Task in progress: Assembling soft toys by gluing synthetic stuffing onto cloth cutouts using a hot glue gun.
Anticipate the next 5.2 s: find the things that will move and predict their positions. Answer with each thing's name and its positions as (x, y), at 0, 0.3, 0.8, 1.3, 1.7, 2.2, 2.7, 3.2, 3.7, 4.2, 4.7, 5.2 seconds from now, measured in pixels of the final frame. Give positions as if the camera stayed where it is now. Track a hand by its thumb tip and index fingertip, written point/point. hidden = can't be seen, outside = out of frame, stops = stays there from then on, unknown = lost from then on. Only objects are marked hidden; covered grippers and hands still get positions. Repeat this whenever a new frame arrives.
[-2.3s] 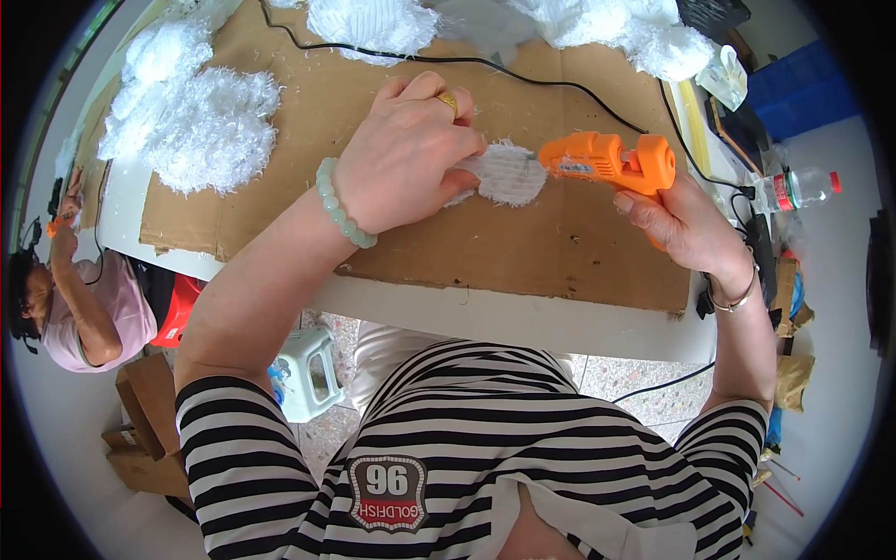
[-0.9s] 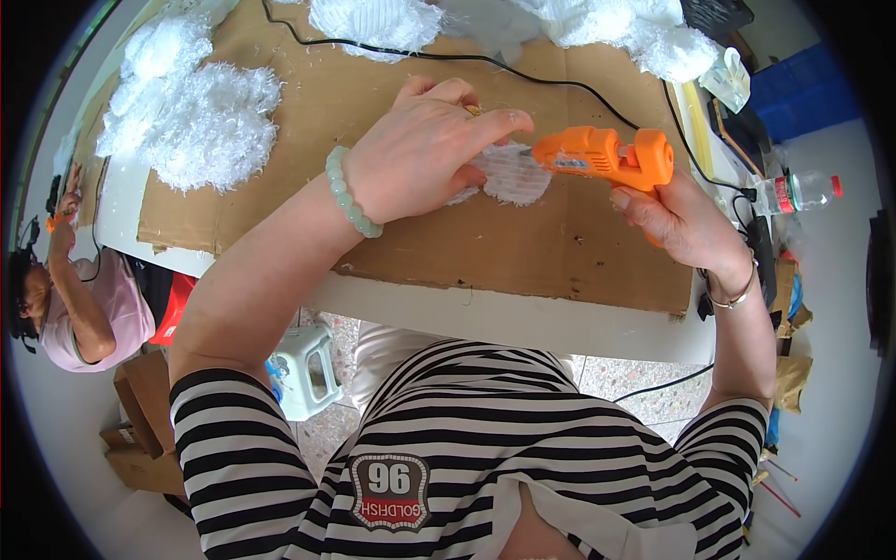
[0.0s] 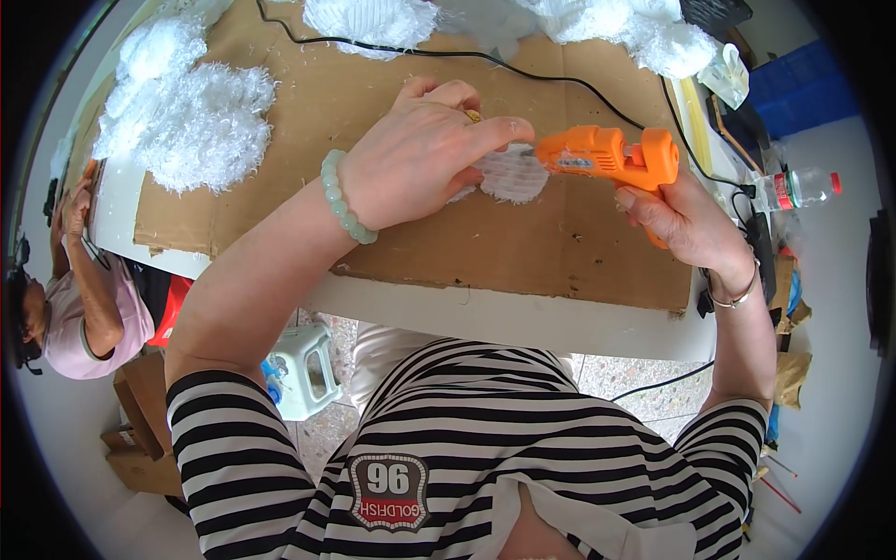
orange hot glue gun: (616, 157) (642, 156) (634, 176) (621, 172) (626, 173) (614, 170) (644, 163) (615, 174) (615, 177) (615, 180) (614, 182) (617, 194)
white fuzzy cloth cutout: (493, 169) (493, 169) (493, 169) (493, 169) (487, 167) (459, 152) stops
left hand: (471, 166)/(525, 133) (474, 166)/(527, 145) (462, 164)/(548, 121) (462, 165)/(548, 124) (488, 149)/(539, 100) (499, 132)/(547, 118) (494, 149)/(552, 119) (487, 153)/(542, 117) (504, 157)/(543, 117) (506, 143)/(552, 123) (476, 197)/(517, 177) (473, 242)/(493, 214)
right hand: (620, 197)/(620, 186) (647, 197)/(642, 195) (634, 215)/(628, 200) (620, 212)/(614, 193) (625, 217)/(619, 203) (615, 202)/(617, 214) (640, 200)/(630, 198) (614, 210)/(612, 221) (611, 219)/(609, 206) (611, 222)/(609, 208) (611, 221)/(611, 223) (613, 242)/(612, 210)

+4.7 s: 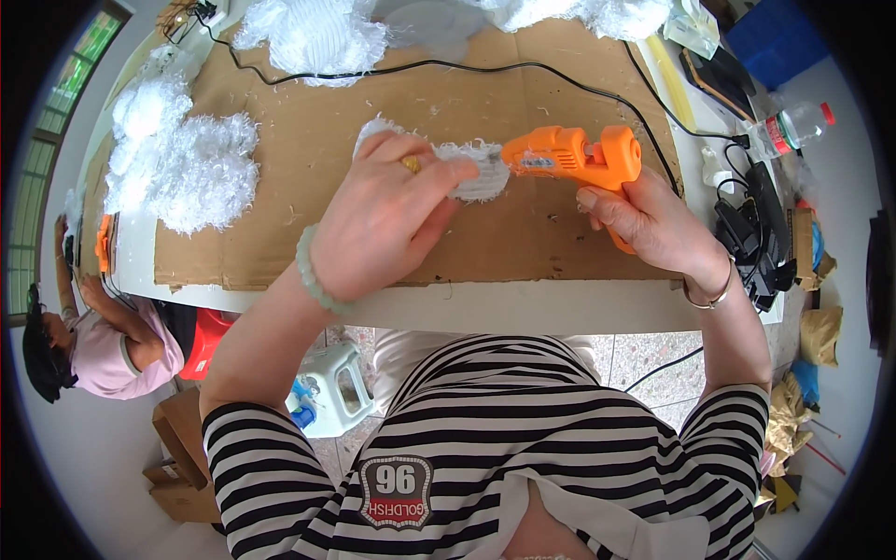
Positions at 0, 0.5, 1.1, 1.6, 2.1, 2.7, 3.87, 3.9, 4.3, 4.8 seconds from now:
orange hot glue gun: (581, 157) (590, 168) (593, 159) (591, 153) (587, 170) (581, 176) (550, 171) (550, 171) (640, 150) (616, 133)
left hand: (443, 197)/(472, 171) (450, 240)/(462, 210) (452, 238)/(462, 214) (459, 231)/(465, 211) (450, 230)/(462, 210) (427, 214)/(450, 201) (413, 194)/(433, 170) (413, 195)/(432, 170) (448, 211)/(449, 185) (448, 207)/(457, 196)
right hand: (582, 196)/(589, 199) (593, 218)/(590, 185) (599, 203)/(596, 201) (597, 198)/(596, 194) (593, 218)/(586, 183) (591, 225)/(582, 195) (564, 218)/(551, 183) (564, 219)/(551, 183) (651, 186)/(633, 195) (609, 169)/(590, 169)

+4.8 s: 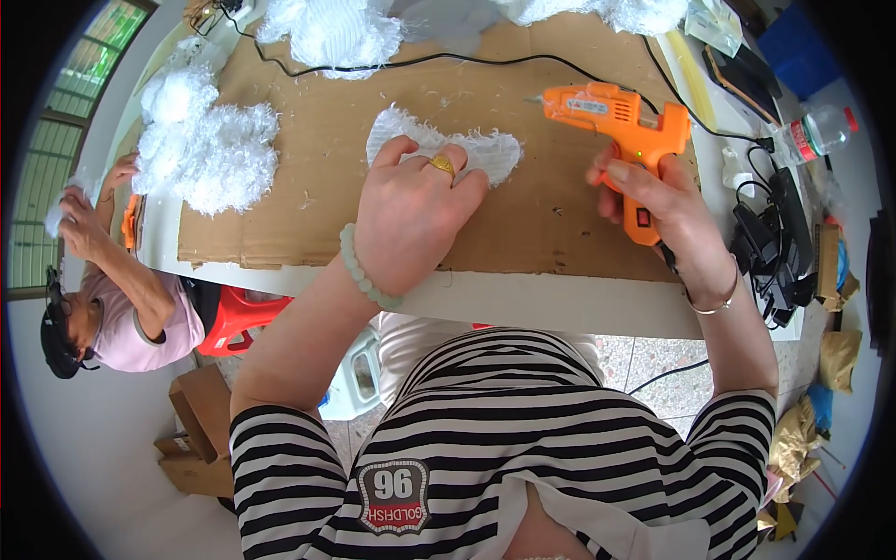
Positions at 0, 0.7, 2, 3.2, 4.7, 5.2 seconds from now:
orange hot glue gun: (624, 126) (546, 79) (555, 67) (523, 90) stops
white fuzzy cloth cutout: (445, 146) (441, 144) (444, 148) (446, 143) (426, 145) (440, 144)
left hand: (455, 196)/(463, 186) (460, 177)/(456, 178) (470, 222)/(462, 175) (442, 162)/(437, 165) (411, 167)/(406, 152) (436, 150)/(425, 141)
right hand: (615, 162)/(599, 162) (519, 109)/(518, 112) (529, 101)/(522, 96) (502, 129)/(496, 131) stops

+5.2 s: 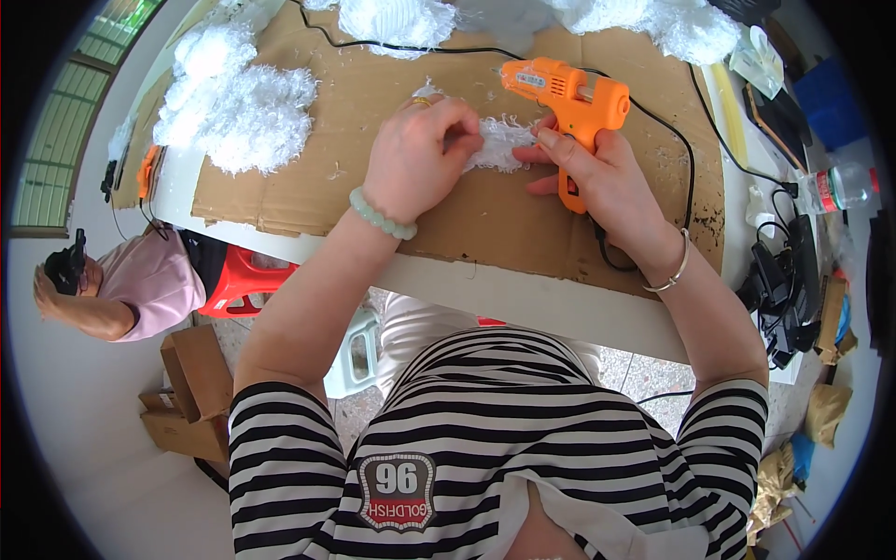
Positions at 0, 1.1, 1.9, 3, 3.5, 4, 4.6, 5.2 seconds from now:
orange hot glue gun: (571, 99) (573, 141) (510, 76) (497, 68) (514, 54) (501, 63) (603, 162) (590, 161)
white fuzzy cloth cutout: (479, 137) (460, 128) (470, 127) (464, 127) (466, 122) (462, 140) stops
left hand: (474, 142)/(465, 132) (441, 184)/(445, 174) (429, 143)/(414, 113) (415, 164)/(431, 139) (426, 156)/(440, 143) (426, 198)/(438, 181) (432, 207)/(451, 182) (437, 208)/(446, 186)
right hand: (544, 129)/(535, 128) (572, 196)/(573, 183) (492, 112)/(483, 108) (479, 97)/(470, 99) (494, 70)/(478, 81) (481, 96)/(473, 97) (609, 217)/(603, 185) (597, 213)/(589, 178)

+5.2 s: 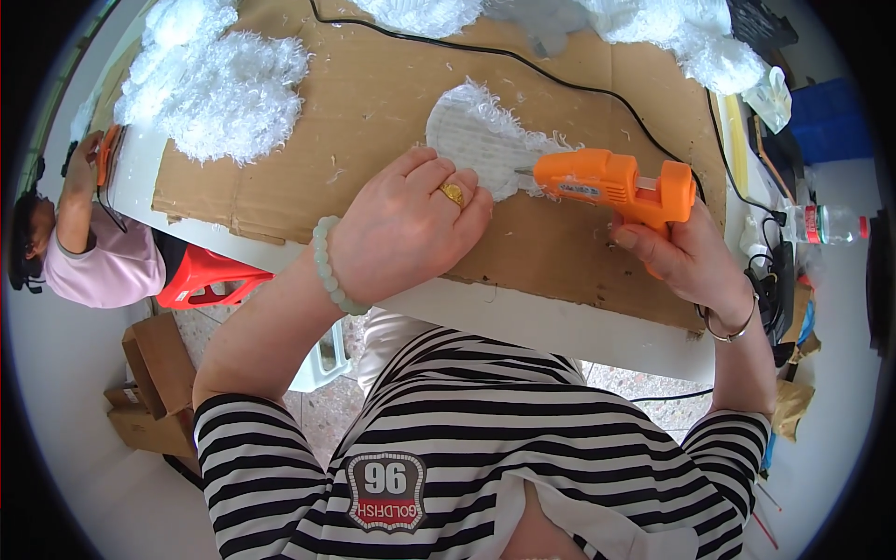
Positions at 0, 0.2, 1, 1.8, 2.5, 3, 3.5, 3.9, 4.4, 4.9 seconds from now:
orange hot glue gun: (619, 183) (618, 181) (624, 181) (682, 152) (639, 171) (621, 180) (620, 179) (622, 179) (651, 186) (631, 192)
left hand: (451, 216)/(466, 193) (455, 213)/(469, 191) (453, 214)/(465, 193) (468, 221)/(476, 190) (469, 205)/(484, 190) (470, 177)/(473, 176) (472, 177)/(499, 168) (478, 200)/(499, 186) (480, 192)/(495, 178) (481, 187)/(492, 175)
right hand: (620, 238)/(614, 200) (619, 236)/(615, 197) (619, 234)/(625, 199) (683, 191)/(664, 187) (641, 203)/(633, 190) (620, 226)/(618, 203) (621, 221)/(621, 201) (621, 224)/(624, 199) (651, 236)/(655, 207) (631, 241)/(631, 206)

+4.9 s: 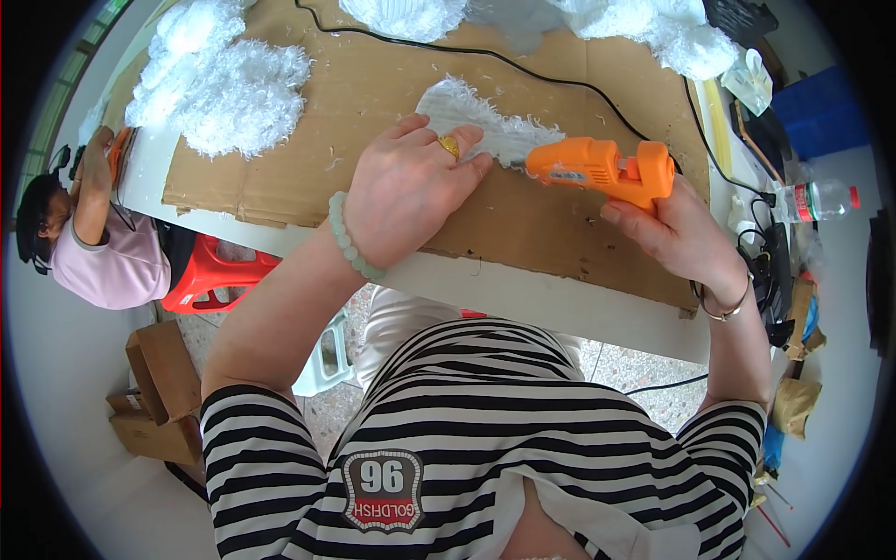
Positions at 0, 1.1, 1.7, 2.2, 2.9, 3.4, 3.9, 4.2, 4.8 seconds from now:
orange hot glue gun: (606, 169) (604, 150) (611, 130) (607, 139) (560, 156) (548, 155) (533, 144) (527, 139) (521, 144)
white fuzzy cloth cutout: (484, 127) (480, 129) (476, 129) (470, 132) (437, 125) stops
left hand: (464, 172)/(475, 161) (449, 163)/(452, 150) (444, 164)/(446, 144) (415, 134)/(430, 125) (424, 175)/(426, 145) (409, 162)/(428, 135) (399, 146)/(413, 113) (401, 142)/(408, 115) (411, 126)/(407, 113)
right hand: (611, 216)/(608, 183) (611, 191)/(608, 178) (607, 169)/(607, 173) (607, 177)/(603, 170) (571, 203)/(569, 175) (558, 200)/(561, 170) (542, 193)/(550, 166) (537, 184)/(543, 161) (529, 186)/(545, 174)

